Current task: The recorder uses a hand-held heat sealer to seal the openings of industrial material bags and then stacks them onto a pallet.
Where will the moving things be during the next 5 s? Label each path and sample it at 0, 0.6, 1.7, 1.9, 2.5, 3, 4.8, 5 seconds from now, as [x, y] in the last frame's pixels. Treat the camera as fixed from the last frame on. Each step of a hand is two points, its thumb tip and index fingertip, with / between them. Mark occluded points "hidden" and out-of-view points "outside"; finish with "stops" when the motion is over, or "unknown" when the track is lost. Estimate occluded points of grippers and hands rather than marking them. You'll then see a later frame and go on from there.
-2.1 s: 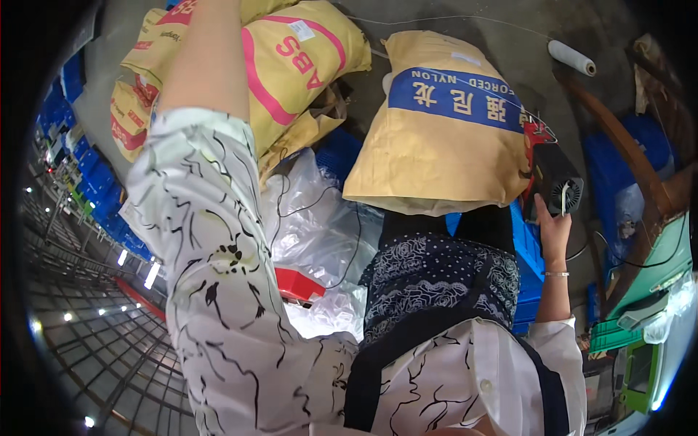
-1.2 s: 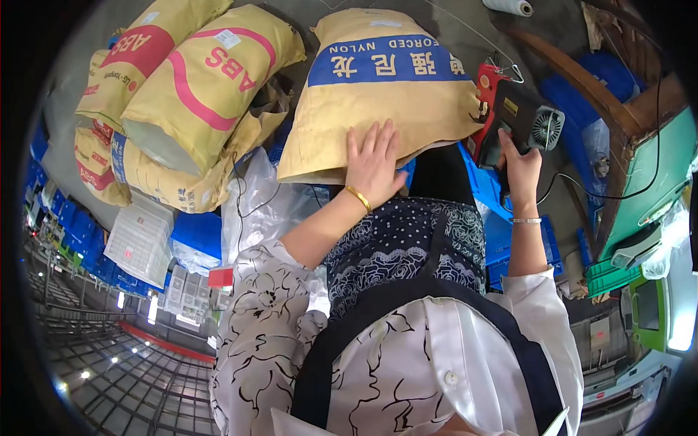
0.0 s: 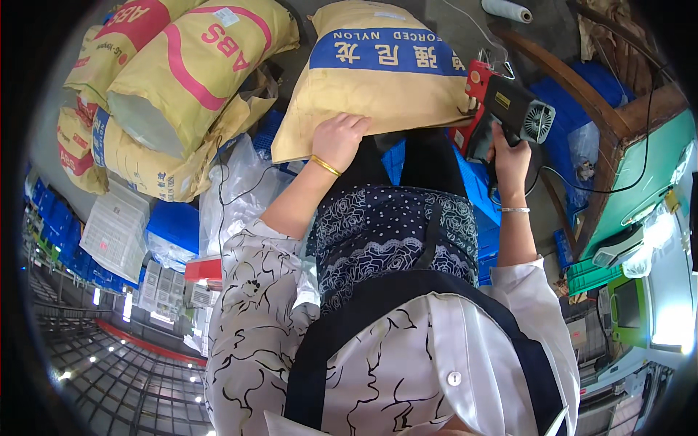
tan reinforced nylon sack with blue band: [376, 74] [374, 73] [368, 69] [370, 67] [372, 64] [374, 55] [387, 57] [387, 57]
red and black handheld bag sealer: [502, 107] [486, 103] [447, 97] [441, 96] [433, 96] [412, 94] [379, 74] [393, 80]
left hand: [359, 130]/[368, 123] [329, 144]/[338, 125] [308, 141]/[317, 128] [304, 143]/[314, 130] [302, 142]/[313, 130] [307, 130]/[311, 121] unknown
right hand: [495, 123]/[494, 140] [477, 117]/[477, 131] [439, 117]/[440, 132] [433, 116]/[434, 130] [425, 116]/[426, 132] [402, 117]/[404, 127] [363, 105]/[379, 105] [376, 109]/[390, 111]

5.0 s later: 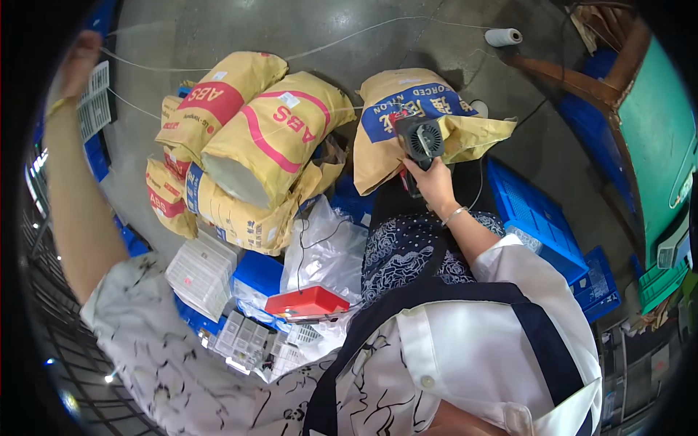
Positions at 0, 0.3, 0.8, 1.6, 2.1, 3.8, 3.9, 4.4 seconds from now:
tan reinforced nylon sack with blue band: [412, 118] [412, 118] [412, 118] [406, 133] [404, 128] [415, 129] stops
red and black handheld bag sealer: [419, 140] [435, 146] [436, 149] [431, 155] [413, 161] [325, 196] [323, 193] [323, 186]
right hand: [409, 163]/[422, 164] [415, 167]/[429, 175] [433, 167]/[442, 174] [430, 173]/[436, 179] [412, 173]/[418, 184] [325, 225]/[341, 210] [330, 220]/[345, 205] [327, 213]/[345, 199]

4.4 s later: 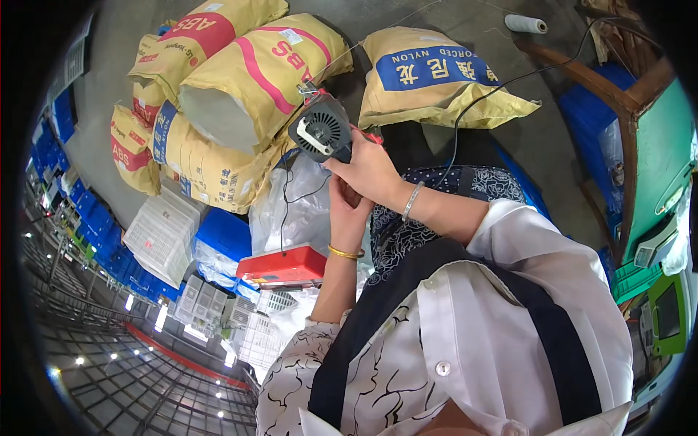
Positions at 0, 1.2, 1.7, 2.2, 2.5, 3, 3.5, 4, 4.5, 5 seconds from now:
red and black handheld bag sealer: [324, 129] [291, 126] [271, 145] [295, 139] [307, 146] [322, 154] [327, 152] [323, 149] [322, 150] [330, 145]
small black thread snips: hidden hidden hidden hidden [387, 155] [363, 143] [361, 143] [358, 143] [357, 143] [363, 144]
left hand: [375, 190]/[347, 166] [294, 147]/[292, 146] [275, 169]/[270, 176] [302, 175]/[298, 172] [322, 181]/[317, 177] [346, 182]/[342, 180] [350, 183]/[347, 181] [347, 182]/[344, 180] [345, 181]/[342, 180] [351, 178]/[349, 178]
right hand: [327, 161]/[348, 146] [639, 99]/[634, 97] unknown

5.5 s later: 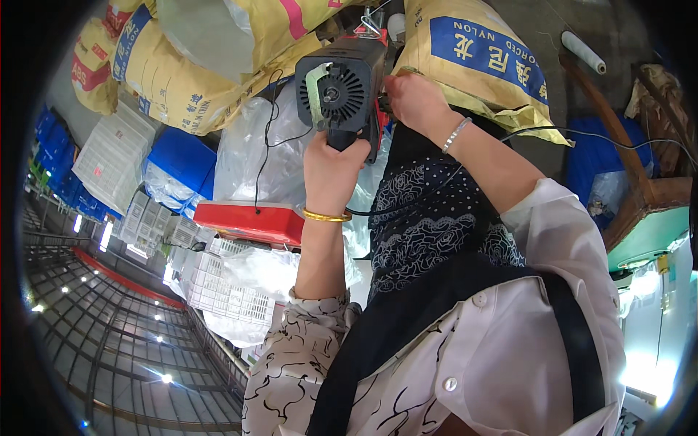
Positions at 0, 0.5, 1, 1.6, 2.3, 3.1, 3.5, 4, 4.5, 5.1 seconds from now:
red and black handheld bag sealer: [342, 87] [348, 86] [347, 83] [322, 104] [675, 112] [683, 238] [679, 225] [663, 246] stops
small black thread snips: [385, 95] hidden hidden [420, 86] [658, 236] [675, 267] [675, 267] hidden hidden hidden
left hand: [361, 141]/[354, 139] [365, 140]/[359, 133] [366, 138]/[360, 133] [347, 158]/[343, 150] [620, 132]/[615, 114] [665, 246]/[668, 226] [662, 249]/[664, 223] [431, 102]/[422, 113] [413, 78]/[424, 92] [365, 87]/[342, 78]
right hand: [393, 97]/[392, 92] [396, 96]/[395, 92] [395, 95]/[395, 91] [440, 91]/[443, 90] [665, 251]/[667, 250] [636, 201]/[632, 198] [633, 204]/[634, 199] [524, 173]/[516, 178] [523, 124]/[532, 104] [538, 125]/[541, 128]

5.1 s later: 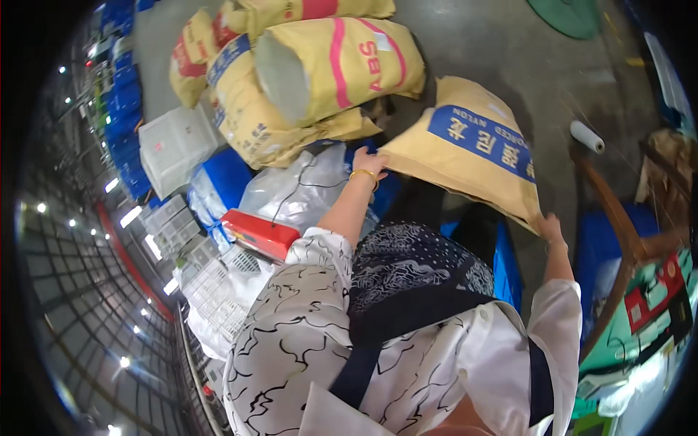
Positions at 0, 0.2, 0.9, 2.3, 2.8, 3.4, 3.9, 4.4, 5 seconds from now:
tan reinforced nylon sack with blue band: [474, 147] [470, 161] [472, 149] [451, 166] [442, 174] [412, 90] [515, 308] [608, 368] hidden
left hand: [387, 155]/[373, 146] [383, 176]/[378, 164] [376, 148]/[371, 142] [418, 202]/[420, 202] [414, 227]/[415, 224] [422, 52]/[436, 52] [580, 278]/[590, 270] [651, 339]/[656, 324] unknown
right hand: [540, 213]/[545, 218] [529, 237]/[532, 236] [529, 226]/[533, 204] [514, 125]/[515, 124] [484, 102]/[480, 111] [399, 172]/[409, 159] [437, 331]/[447, 306] [559, 394]/[569, 379] [672, 330]/[675, 317]

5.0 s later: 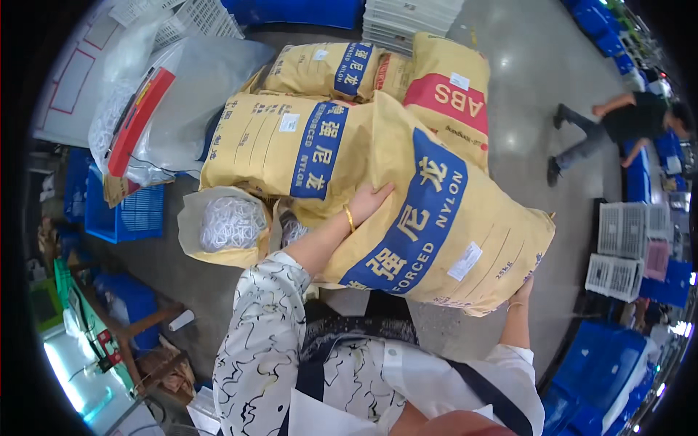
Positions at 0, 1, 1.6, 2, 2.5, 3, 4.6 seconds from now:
tan reinforced nylon sack with blue band: [436, 223] [408, 177] [416, 159] [435, 163] [429, 164] [436, 158] [401, 177]
left hand: [394, 184]/[387, 189] [335, 153]/[341, 160] [343, 111]/[349, 122] [372, 130]/[352, 140] [364, 144]/[339, 152] [407, 148]/[402, 124] [354, 201]/[335, 199]
right hand: [527, 266]/[517, 257] [488, 187]/[475, 182] [492, 178]/[477, 174] [476, 215]/[459, 216] [474, 216]/[462, 214] [468, 145]/[479, 136] [383, 119]/[384, 107]

